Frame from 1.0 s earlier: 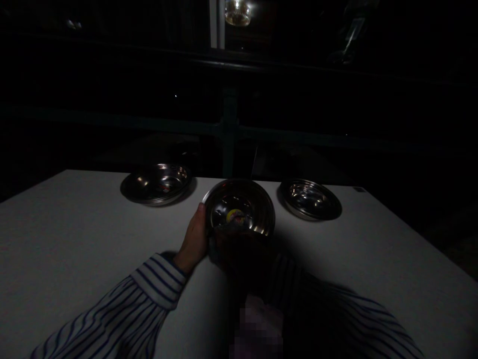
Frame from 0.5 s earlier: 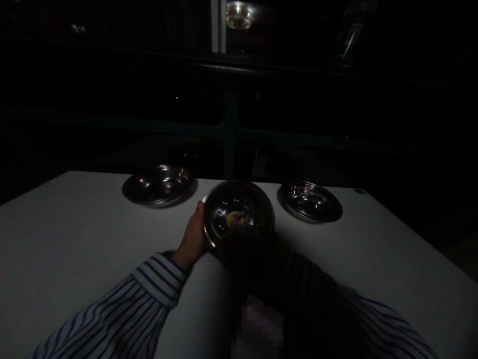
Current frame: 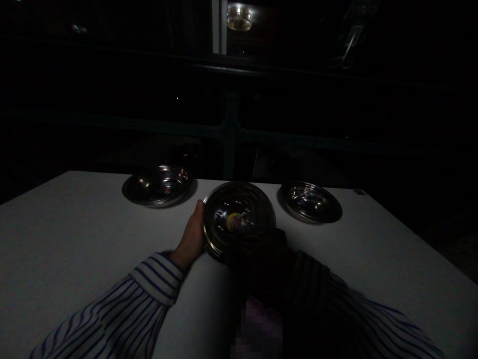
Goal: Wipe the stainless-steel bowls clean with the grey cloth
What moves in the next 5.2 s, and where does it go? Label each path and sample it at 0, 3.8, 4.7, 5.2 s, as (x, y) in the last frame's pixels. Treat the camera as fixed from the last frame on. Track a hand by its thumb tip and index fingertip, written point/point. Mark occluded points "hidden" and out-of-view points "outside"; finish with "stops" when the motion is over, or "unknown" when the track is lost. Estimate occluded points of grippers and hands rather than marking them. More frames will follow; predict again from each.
stainless-steel bowl: (239, 220) (238, 224) (241, 245) (241, 245)
grey cloth: (254, 239) (248, 226) (250, 207) (235, 213)
left hand: (201, 203)/(222, 205) (206, 200)/(226, 205) (246, 217)/(248, 211) (229, 203)/(236, 200)
right hand: (227, 260)/(217, 243) (261, 234)/(246, 225) (252, 210)/(245, 207) (240, 225)/(235, 199)

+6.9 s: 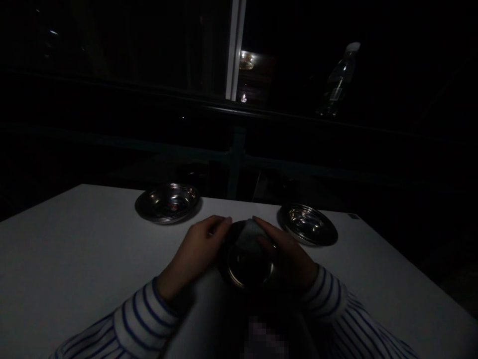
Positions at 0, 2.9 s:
stainless-steel bowl: (249, 261) (245, 251)
left hand: (233, 222)/(233, 228) (225, 231)/(230, 231)

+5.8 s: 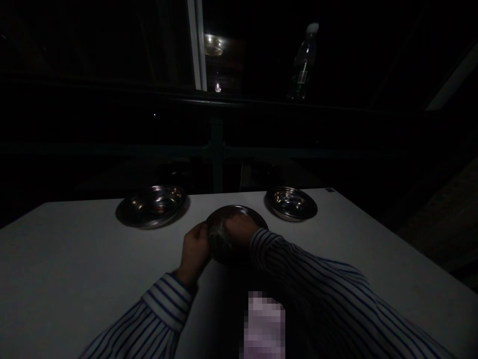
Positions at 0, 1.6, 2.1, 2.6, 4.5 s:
grey cloth: (219, 234) (218, 234) (217, 235) hidden (228, 237)
right hand: (223, 235)/(225, 230) (219, 235)/(221, 231) (219, 246)/(219, 241) unknown

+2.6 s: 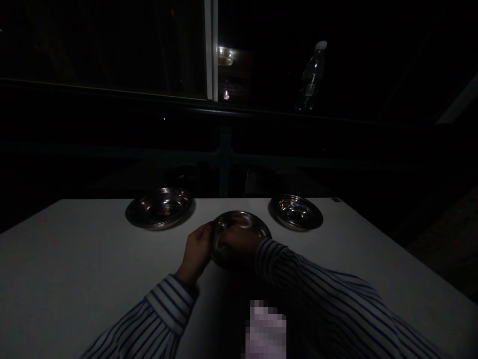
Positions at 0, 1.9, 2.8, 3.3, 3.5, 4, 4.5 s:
grey cloth: hidden (232, 242) (229, 239) (233, 237) (221, 241) (218, 241) (233, 237)

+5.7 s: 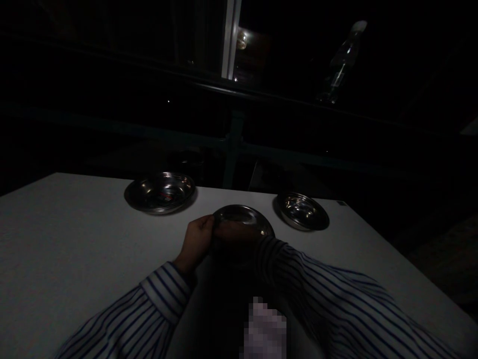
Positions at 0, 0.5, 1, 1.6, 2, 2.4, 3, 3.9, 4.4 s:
grey cloth: hidden hidden (216, 241) (219, 241) (219, 230) (217, 237) (224, 228) (225, 238) (232, 229)

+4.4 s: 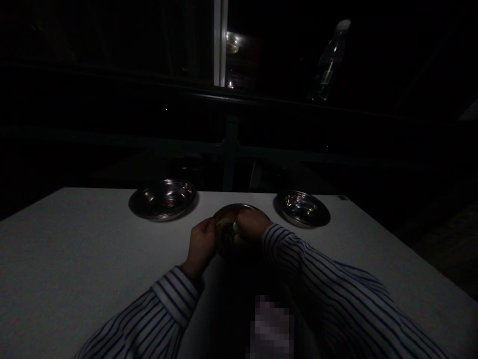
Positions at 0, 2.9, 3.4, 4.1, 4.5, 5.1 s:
grey cloth: (235, 230) (218, 237) (216, 237) (220, 230) stops
left hand: (218, 219)/(223, 221) (212, 217)/(215, 217) (213, 217)/(216, 215) (214, 218)/(217, 214) (210, 217)/(216, 216) (207, 221)/(214, 222)
right hand: (232, 231)/(235, 225) (221, 246)/(221, 243) (216, 240)/(216, 237) (222, 234)/(220, 232) (222, 234)/(220, 232) (223, 234)/(224, 230)

